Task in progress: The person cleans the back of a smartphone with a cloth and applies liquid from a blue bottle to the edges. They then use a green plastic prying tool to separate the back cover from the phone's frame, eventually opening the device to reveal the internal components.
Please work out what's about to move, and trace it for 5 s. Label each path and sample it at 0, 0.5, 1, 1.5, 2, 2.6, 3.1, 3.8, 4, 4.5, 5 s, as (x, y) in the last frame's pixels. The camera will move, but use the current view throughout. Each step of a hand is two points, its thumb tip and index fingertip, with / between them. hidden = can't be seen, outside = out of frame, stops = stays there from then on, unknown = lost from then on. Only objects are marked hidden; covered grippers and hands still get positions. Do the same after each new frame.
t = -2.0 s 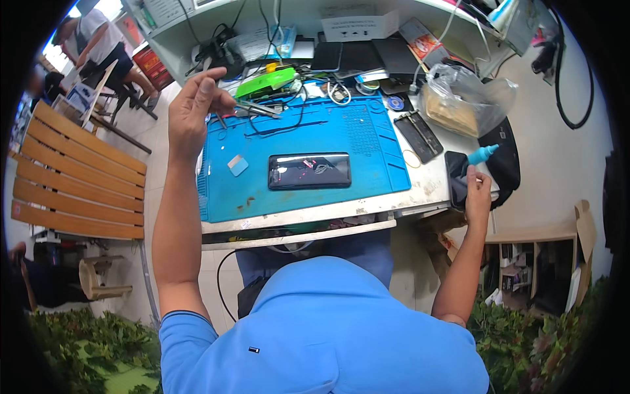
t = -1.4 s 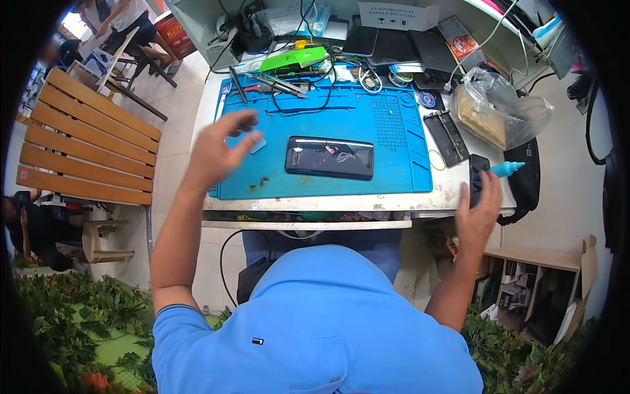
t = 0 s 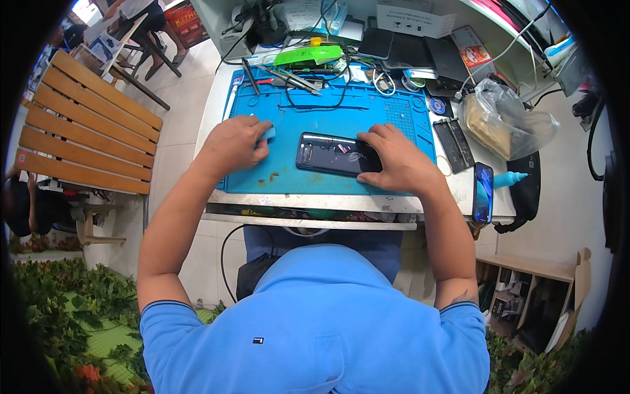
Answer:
black smartphone with logo on back: (339, 156) (340, 153) (349, 130) (341, 135) (337, 148) (334, 151) stops
small blue and silver pry blade: (268, 132) (252, 120) (307, 140) (299, 125) (301, 128) (279, 130) (289, 136) stops
left hand: (266, 140)/(266, 128) (264, 122)/(258, 123) (310, 121)/(312, 127) (309, 115)/(307, 120) (312, 121)/(308, 125) (288, 134)/(283, 130) (294, 139)/(290, 139) stops
right hand: (365, 178)/(363, 139) (339, 159)/(348, 150) (341, 134)/(340, 127) (363, 140)/(377, 112) (358, 169)/(366, 130) (343, 173)/(352, 136) (341, 175)/(351, 138) stops

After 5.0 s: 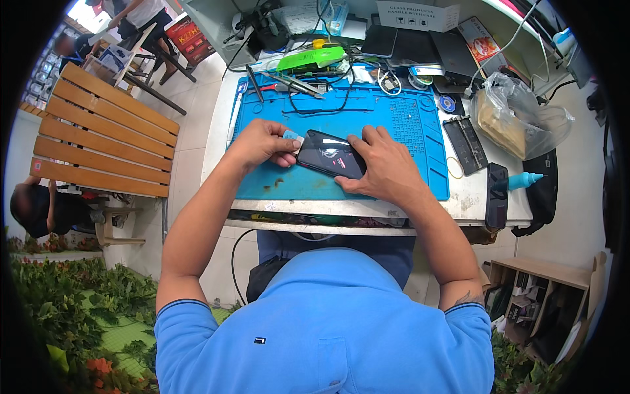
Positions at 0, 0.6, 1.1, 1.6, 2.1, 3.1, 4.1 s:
black smartphone with logo on back: (338, 157) (338, 156) (338, 156) (339, 156) (339, 158) (346, 169) (345, 160)
blue squeeze bottle: (524, 180) (524, 180) (524, 180) (524, 180) (524, 180) (524, 180) (536, 185)
left hand: (301, 143)/(297, 142) (298, 145)/(296, 143) (299, 146)/(296, 145) (299, 147)/(296, 146) (295, 142)/(290, 142) (298, 143)/(283, 142) (267, 149)/(262, 141)
right hand: (344, 180)/(356, 140) (344, 182)/(357, 142) (344, 182)/(357, 143) (344, 183)/(357, 143) (344, 184)/(356, 142) (347, 190)/(359, 151) (529, 177)/(538, 179)

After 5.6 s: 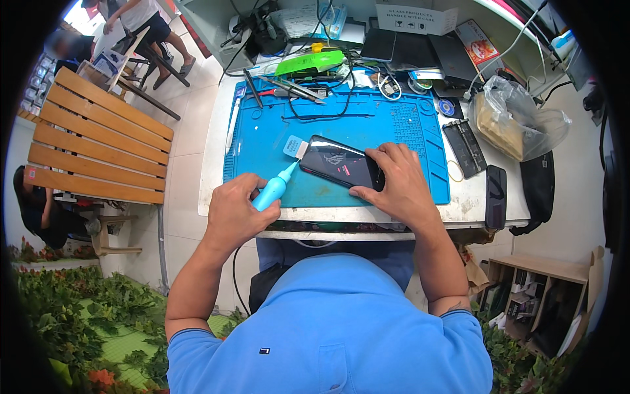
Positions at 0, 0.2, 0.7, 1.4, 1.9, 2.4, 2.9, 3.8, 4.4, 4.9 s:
small blue and silver pry blade: (295, 148) (295, 148) (295, 148) (295, 148) (295, 148) (290, 156) (285, 164) (292, 157) (291, 152) (291, 150)
blue squeeze bottle: (273, 189) (273, 189) (268, 187) (273, 185) (216, 82) stops
left hand: (274, 202)/(263, 189) (275, 204)/(262, 190) (273, 200)/(261, 185) (275, 198)/(265, 180) (227, 89)/(213, 81) (229, 86)/(213, 79) (289, 154)/(284, 163) (300, 156)/(295, 166) (301, 153)/(295, 163) (301, 150)/(293, 162)
right hand: (358, 193)/(370, 152) (358, 193)/(370, 153) (357, 193)/(369, 153) (356, 193)/(368, 152) (330, 183)/(337, 141) (330, 182)/(330, 144) (329, 184)/(323, 145) (320, 183)/(323, 150) stops

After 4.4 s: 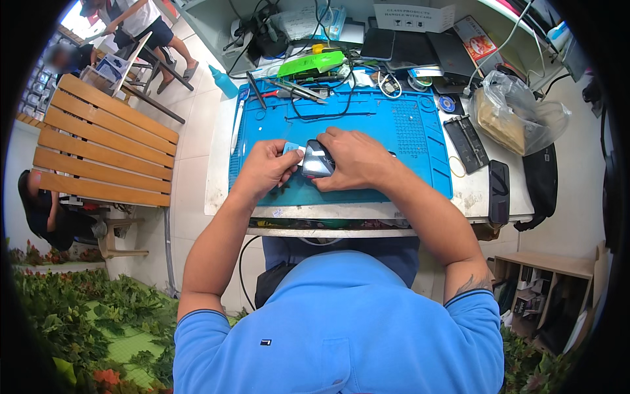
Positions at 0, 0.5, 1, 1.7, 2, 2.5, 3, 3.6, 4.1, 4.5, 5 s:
small blue and silver pry blade: (294, 152) (294, 149) (296, 144) (298, 139) (299, 139) (297, 142) (295, 145) (294, 144) (293, 147) stops
left hand: (305, 152)/(299, 162) (305, 149)/(297, 161) (307, 146)/(300, 156) (309, 140)/(302, 151) (308, 140)/(302, 150) (305, 144)/(299, 152) (302, 146)/(297, 154) (302, 146)/(296, 154) (300, 150)/(295, 156) (299, 156)/(294, 159) (298, 155)/(295, 158)

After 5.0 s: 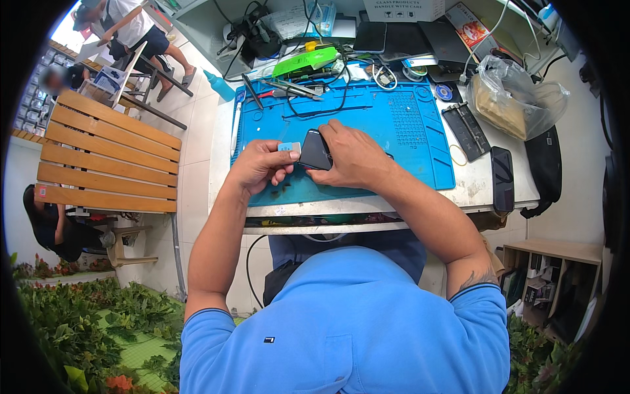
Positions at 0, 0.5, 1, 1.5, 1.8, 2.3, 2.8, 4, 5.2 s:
black smartphone with logo on back: (344, 158) (343, 156) (348, 155) (360, 147) stops
small blue and silver pry blade: (289, 150) (290, 147) (295, 144) (308, 136) (307, 137) (306, 138) (311, 142) (305, 148) hidden
green plastic prying card: (305, 61) (305, 61) (305, 61) (305, 61) (312, 59) (273, 79) (293, 96) (288, 103) (296, 105)
left hand: (297, 153)/(294, 156) (298, 150)/(293, 157) (305, 145)/(298, 155) (288, 89)/(278, 82) (294, 71)/(292, 57) (277, 91)/(277, 87) (307, 126)/(304, 119) (309, 130)/(303, 127) (306, 147)/(304, 119)
right hand: (315, 173)/(329, 139) (315, 171)/(329, 138) (321, 170)/(334, 136) (334, 160)/(344, 125) (333, 160)/(345, 129) (331, 162)/(343, 129) (331, 161)/(344, 128) (329, 158)/(344, 127) (331, 156)/(341, 120)

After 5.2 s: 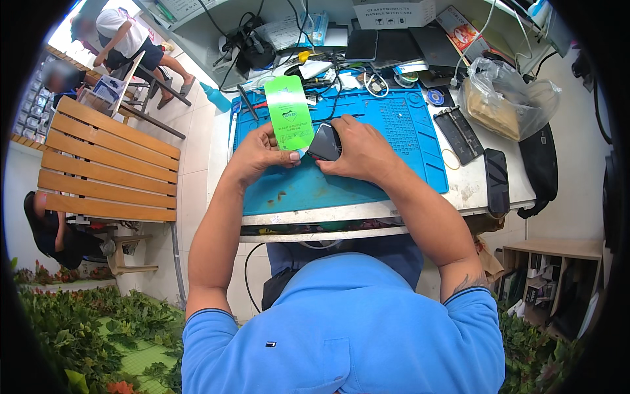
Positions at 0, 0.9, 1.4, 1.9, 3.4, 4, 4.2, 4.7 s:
green plastic prying card: (289, 115) (279, 124) (279, 123) (267, 126) (268, 129) (263, 135) (267, 138) (271, 132)
left hand: (300, 156)/(298, 129) (300, 150)/(294, 132) (304, 157)/(299, 139) (304, 147)/(297, 138) (302, 149)/(296, 143) (303, 137)/(298, 136) (302, 138)/(300, 138) (303, 144)/(299, 145)
right hand: (324, 164)/(334, 129) (320, 176)/(324, 138) (318, 171)/(326, 134) (316, 164)/(330, 130) (317, 160)/(331, 125) (321, 155)/(336, 116) (325, 159)/(335, 118) (328, 161)/(330, 120)

